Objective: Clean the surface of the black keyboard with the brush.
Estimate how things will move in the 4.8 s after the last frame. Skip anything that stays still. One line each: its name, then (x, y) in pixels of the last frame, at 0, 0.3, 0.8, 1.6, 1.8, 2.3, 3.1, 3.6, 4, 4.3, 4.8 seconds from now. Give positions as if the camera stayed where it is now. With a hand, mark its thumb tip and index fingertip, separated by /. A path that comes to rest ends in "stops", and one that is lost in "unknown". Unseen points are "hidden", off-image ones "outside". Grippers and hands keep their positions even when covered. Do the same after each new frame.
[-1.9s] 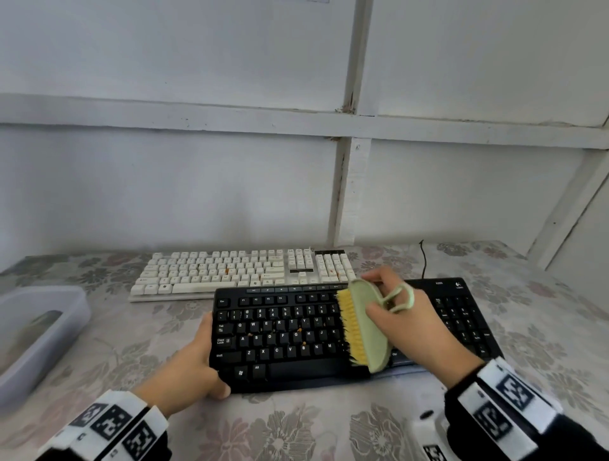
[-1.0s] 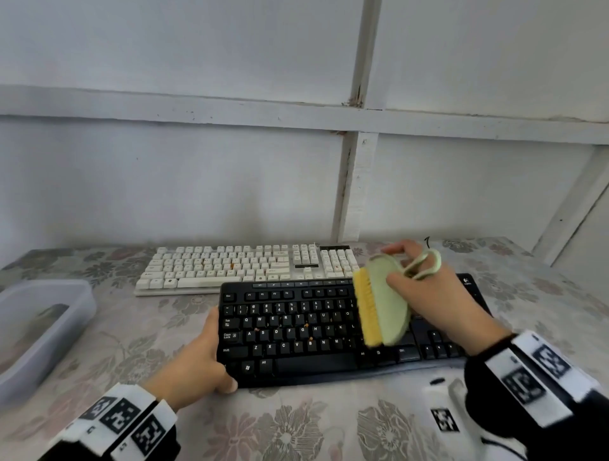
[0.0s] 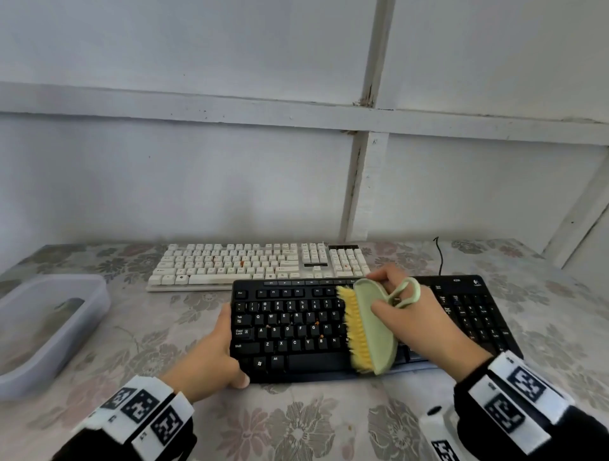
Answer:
pale green brush with yellow bristles: (370, 325) (381, 323) (380, 353) (354, 295) (352, 344) (343, 321) (339, 358) (336, 342) (332, 318) (344, 332) (331, 327)
right hand: (376, 301)/(365, 283) (383, 291)/(371, 274) (379, 318)/(365, 305) (362, 274)/(353, 253) (356, 315)/(345, 299) (348, 300)/(338, 281) (338, 329)/(329, 314) (335, 315)/(330, 300) (335, 293)/(322, 273) (344, 295)/(331, 279) (335, 313)/(323, 286)

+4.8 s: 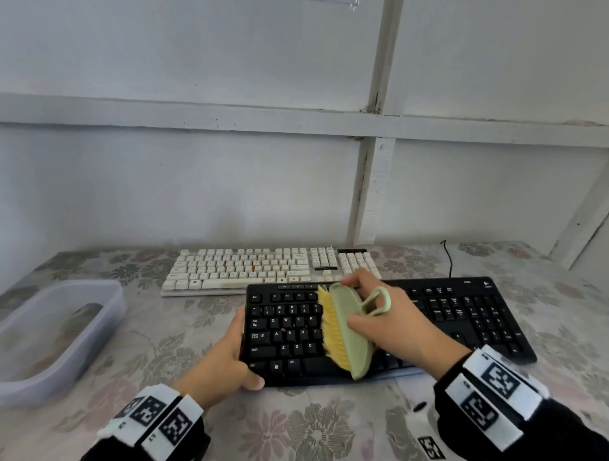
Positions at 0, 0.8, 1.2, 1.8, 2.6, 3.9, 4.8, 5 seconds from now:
pale green brush with yellow bristles: (347, 329) (341, 311) (344, 343) (332, 324) (323, 311) (316, 357) (301, 324) (306, 362)
right hand: (351, 314)/(338, 288) (349, 292)/(337, 265) (346, 320)/(330, 296) (339, 304)/(326, 277) (329, 295)/(320, 269) (316, 335)/(303, 311) (306, 307)/(298, 280) (305, 338)/(294, 314)

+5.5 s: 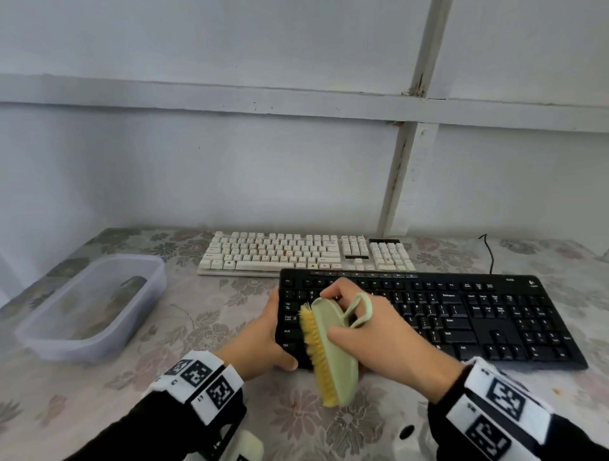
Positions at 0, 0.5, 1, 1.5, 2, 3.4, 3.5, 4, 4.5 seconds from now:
pale green brush with yellow bristles: (331, 350) (322, 336) (312, 302) (308, 322) (319, 350) (313, 263) (321, 264) (353, 267) (422, 262)
right hand: (328, 323)/(317, 299) (324, 316)/(314, 293) (316, 289)/(308, 262) (309, 308)/(299, 281) (318, 330)/(304, 305) (309, 247)/(314, 260) (319, 252)/(326, 266) (358, 253)/(364, 267) (422, 241)/(425, 255)

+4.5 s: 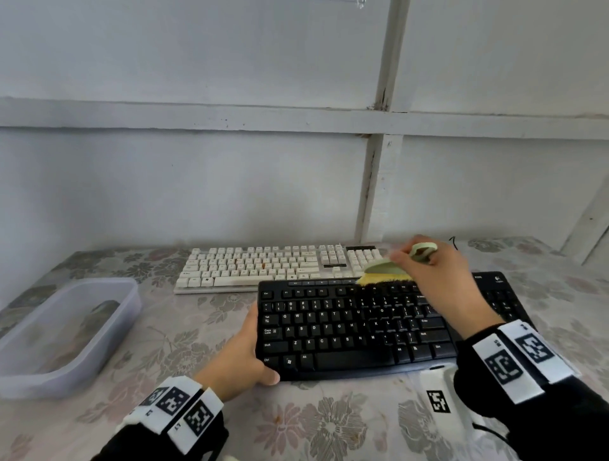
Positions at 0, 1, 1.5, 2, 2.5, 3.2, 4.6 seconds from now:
pale green brush with yellow bristles: (392, 267) (463, 266) (288, 293) (329, 289) (398, 276) (419, 282) (405, 266)
right hand: (390, 247)/(394, 260) (464, 248)/(470, 260) (282, 277)/(293, 291) (326, 272)/(337, 284) (393, 258)/(398, 267) (423, 267)/(431, 273) (405, 250)/(410, 264)

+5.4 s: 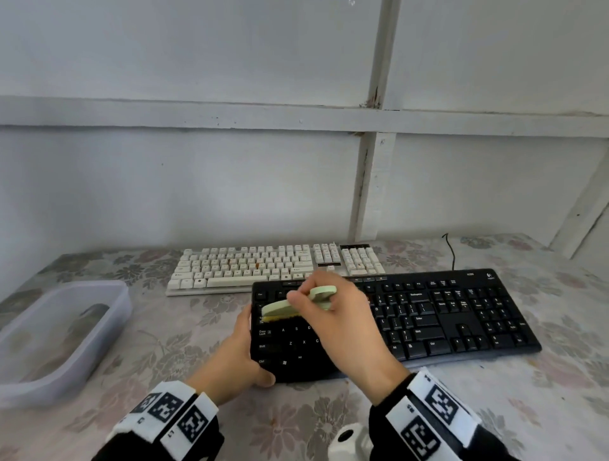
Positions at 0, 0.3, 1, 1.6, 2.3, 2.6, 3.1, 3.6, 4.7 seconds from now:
pale green brush with yellow bristles: (288, 306) (321, 297) (402, 294) (415, 296) (489, 279) (517, 283) (466, 273) (286, 319) (370, 308)
right hand: (291, 289)/(298, 300) (322, 283)/(332, 298) (406, 275)/(413, 290) (420, 282)/(429, 295) (492, 263)/(500, 276) (517, 264)/(528, 279) (467, 258)/(471, 269) (283, 302)/(295, 316) (376, 293)/(383, 306)

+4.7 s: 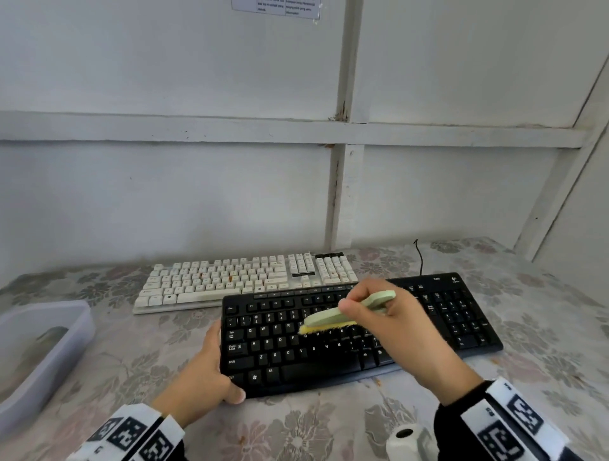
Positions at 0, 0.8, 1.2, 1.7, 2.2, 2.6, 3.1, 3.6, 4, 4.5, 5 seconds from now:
pale green brush with yellow bristles: (337, 317) (388, 312) (421, 305) (464, 301) (502, 296) (411, 281) (262, 340) (298, 332) (304, 341) (340, 336) (358, 329)
right hand: (342, 302)/(349, 315) (391, 297)/(401, 309) (426, 290)/(433, 303) (474, 281)/(476, 297) (508, 283)/(516, 293) (408, 269)/(416, 283) (259, 324)/(262, 333) (296, 319)/(296, 328) (306, 325)/(309, 333) (342, 322)/(347, 331) (363, 316)/(369, 329)

